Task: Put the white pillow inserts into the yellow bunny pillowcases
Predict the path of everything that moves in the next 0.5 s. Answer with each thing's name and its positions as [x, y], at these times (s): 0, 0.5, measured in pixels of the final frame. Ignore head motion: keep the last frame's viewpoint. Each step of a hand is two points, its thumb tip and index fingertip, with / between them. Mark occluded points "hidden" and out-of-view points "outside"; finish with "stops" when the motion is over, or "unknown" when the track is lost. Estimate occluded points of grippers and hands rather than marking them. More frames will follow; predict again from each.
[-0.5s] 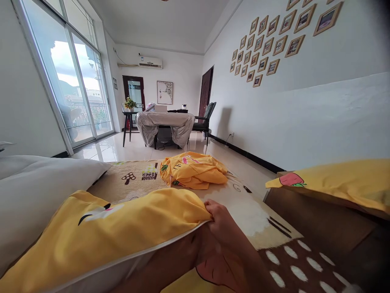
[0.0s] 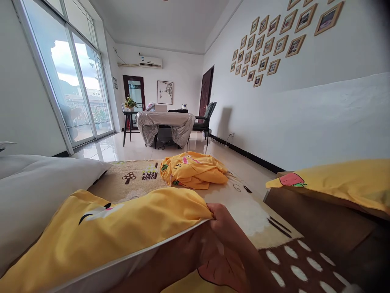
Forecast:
right hand: [209, 223]/[207, 224] [201, 226]/[198, 228]

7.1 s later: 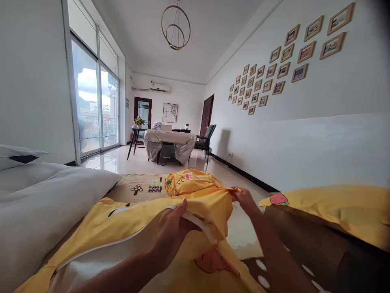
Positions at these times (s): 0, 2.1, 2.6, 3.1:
yellow bunny pillowcase: [140, 221] [135, 190] [126, 205] [169, 262]
white pillow insert: [107, 260] [107, 265] [110, 271] hidden
right hand: [228, 188]/[229, 190] [268, 145]/[261, 141] [236, 155]/[240, 163] [249, 137]/[248, 137]

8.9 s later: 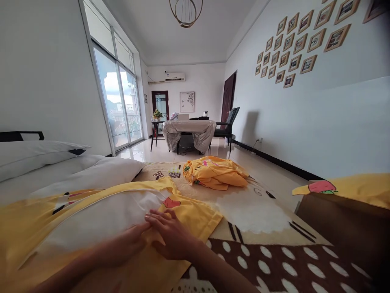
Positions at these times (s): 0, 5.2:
yellow bunny pillowcase: [110, 220] [135, 198]
white pillow insert: [104, 221] [136, 225]
left hand: [145, 239]/[155, 226] [200, 205]/[202, 209]
right hand: [155, 241]/[149, 220] [211, 221]/[202, 212]

